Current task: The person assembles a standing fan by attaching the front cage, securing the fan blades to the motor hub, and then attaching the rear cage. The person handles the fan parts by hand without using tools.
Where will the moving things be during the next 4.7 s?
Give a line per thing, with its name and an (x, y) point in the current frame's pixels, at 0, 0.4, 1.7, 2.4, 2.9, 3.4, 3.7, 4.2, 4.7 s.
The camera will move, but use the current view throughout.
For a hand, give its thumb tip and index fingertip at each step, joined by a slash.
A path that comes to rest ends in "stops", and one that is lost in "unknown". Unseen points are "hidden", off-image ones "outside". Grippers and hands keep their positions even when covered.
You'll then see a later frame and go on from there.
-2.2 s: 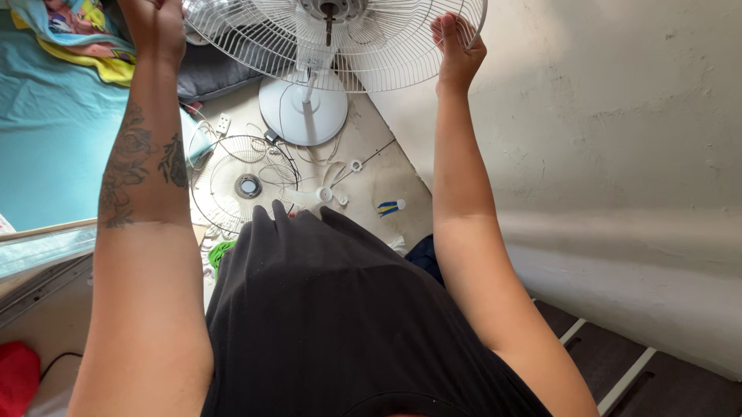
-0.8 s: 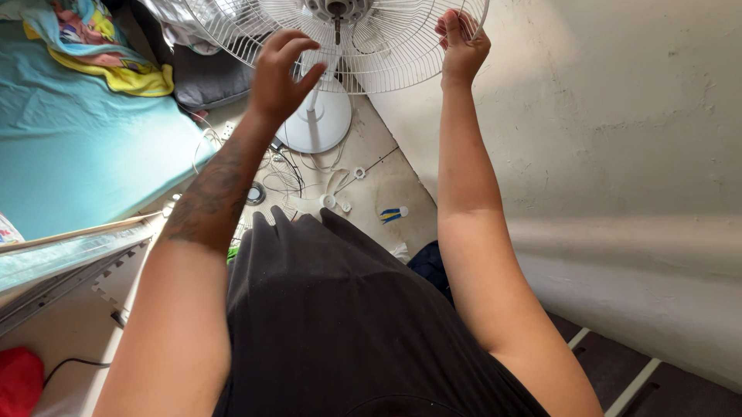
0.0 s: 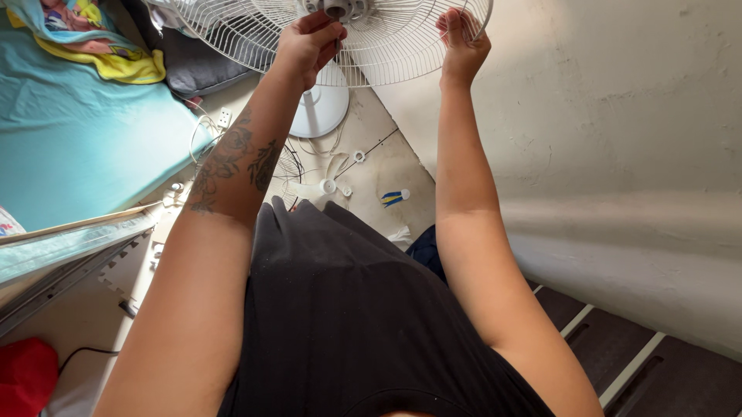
white wire fan cage: (334, 12) (340, 7) (337, 6) (327, 1) (333, 28) (333, 32) (335, 13) (344, 37) (346, 34)
left hand: (337, 28)/(332, 14) (321, 34)/(316, 20) (342, 38)/(323, 19) (335, 39)/(315, 18) (321, 30)/(312, 22) (320, 28)/(314, 24) (329, 31)/(315, 2) (333, 17)/(329, 22) (323, 3)/(327, 14)
right hand: (452, 12)/(447, 13) (458, 14)/(454, 14) (453, 10)/(449, 14) (446, 3)/(452, 3) (442, 23)/(452, 15) (443, 18)/(441, 23) (423, 53)/(461, 26) (465, 21)/(451, 32) (462, 18)/(447, 26)

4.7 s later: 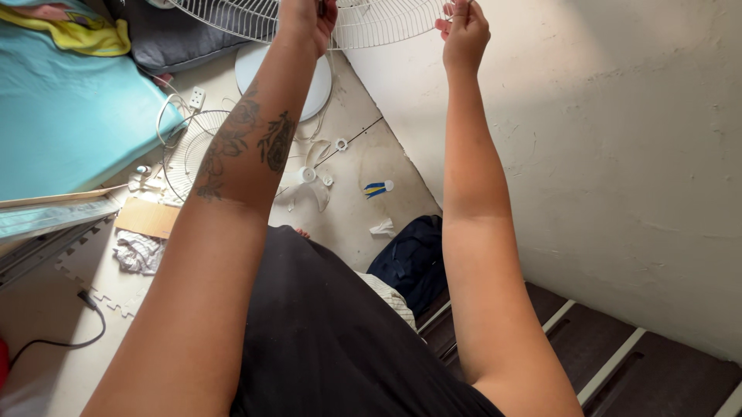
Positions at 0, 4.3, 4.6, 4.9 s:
white wire fan cage: (339, 9) hidden hidden outside
white plastic ring nut: (341, 145) (317, 104) (320, 15) outside
right hand: outside/(447, 7) (325, 108)/(331, 97) (316, 32)/(355, 2) outside

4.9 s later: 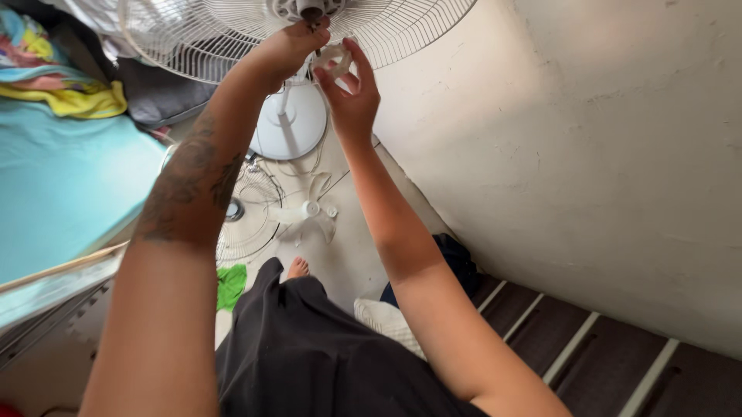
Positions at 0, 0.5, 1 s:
white wire fan cage: (304, 14) (313, 42) (325, 47)
left hand: (325, 35)/(325, 37) (304, 27)/(330, 45) (315, 43)/(327, 52)
right hand: (317, 73)/(347, 40) (305, 68)/(345, 56) (310, 60)/(349, 46)

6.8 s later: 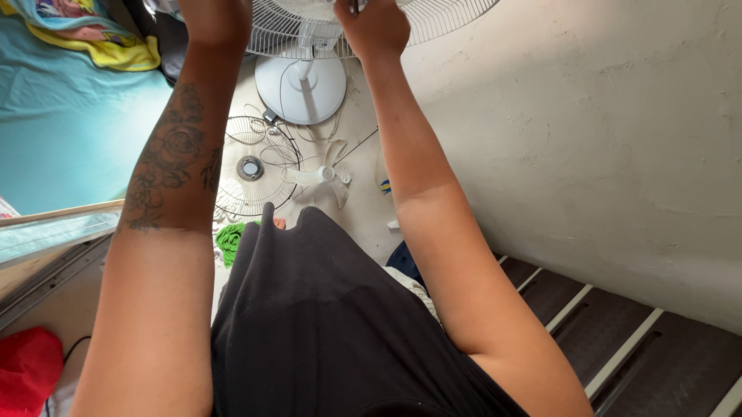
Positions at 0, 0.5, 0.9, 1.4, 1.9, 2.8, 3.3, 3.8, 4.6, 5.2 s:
right hand: outside/(364, 13) outside/(355, 16) (333, 6)/(370, 17) (343, 2)/(352, 26) outside/(347, 22) (332, 1)/(364, 10) outside/(358, 17) outside/(343, 14) (351, 1)/(357, 21) (352, 2)/(345, 17)

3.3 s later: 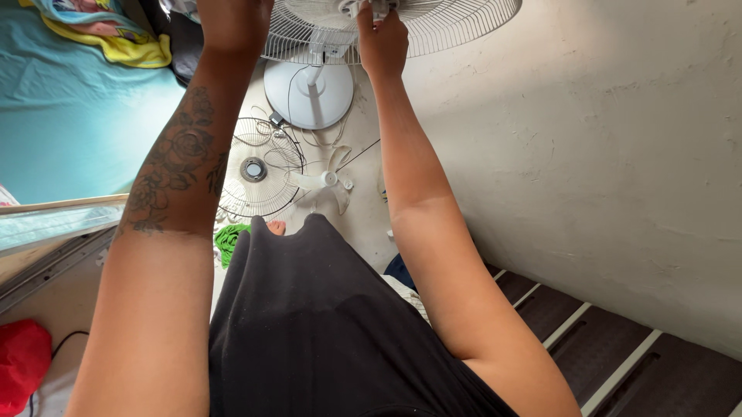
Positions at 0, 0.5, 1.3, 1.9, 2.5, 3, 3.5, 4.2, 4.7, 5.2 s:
white plastic ring nut: (369, 8) outside (356, 5) (358, 4) (352, 5) (355, 9) (360, 8) (370, 14) (377, 15) (367, 13)
right hand: (363, 4)/(375, 24) (379, 5)/(360, 20) (370, 8)/(373, 27) (371, 9)/(362, 23) (373, 9)/(355, 25) (364, 10)/(370, 40) (370, 9)/(371, 38) (389, 31)/(378, 37) (397, 21)/(372, 30) (382, 17)/(384, 23)

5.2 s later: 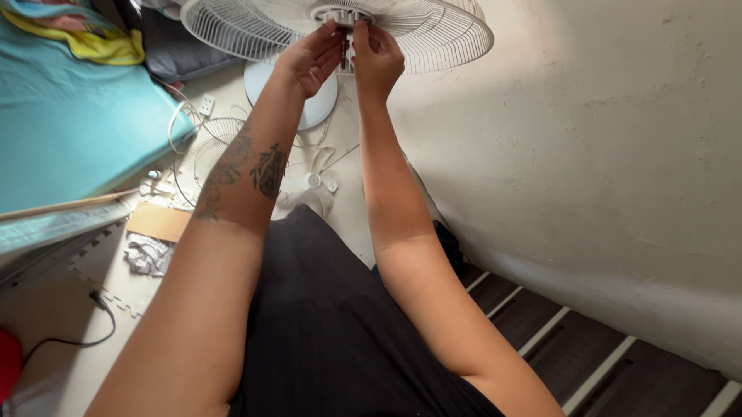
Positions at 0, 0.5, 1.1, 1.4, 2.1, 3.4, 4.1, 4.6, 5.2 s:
left hand: (329, 22)/(336, 30) (344, 16)/(329, 16) (336, 13)/(327, 18) (340, 17)/(336, 20) (323, 18)/(336, 33) (320, 45)/(318, 48) (332, 116)/(343, 124) (291, 162)/(285, 151) (279, 199)/(278, 182)
right hand: (361, 24)/(363, 28) (369, 23)/(354, 28) (367, 18)/(356, 31) (372, 25)/(357, 35) (360, 21)/(350, 41) (374, 55)/(361, 61) (362, 126)/(362, 104) (397, 142)/(385, 135) (388, 226)/(396, 218)

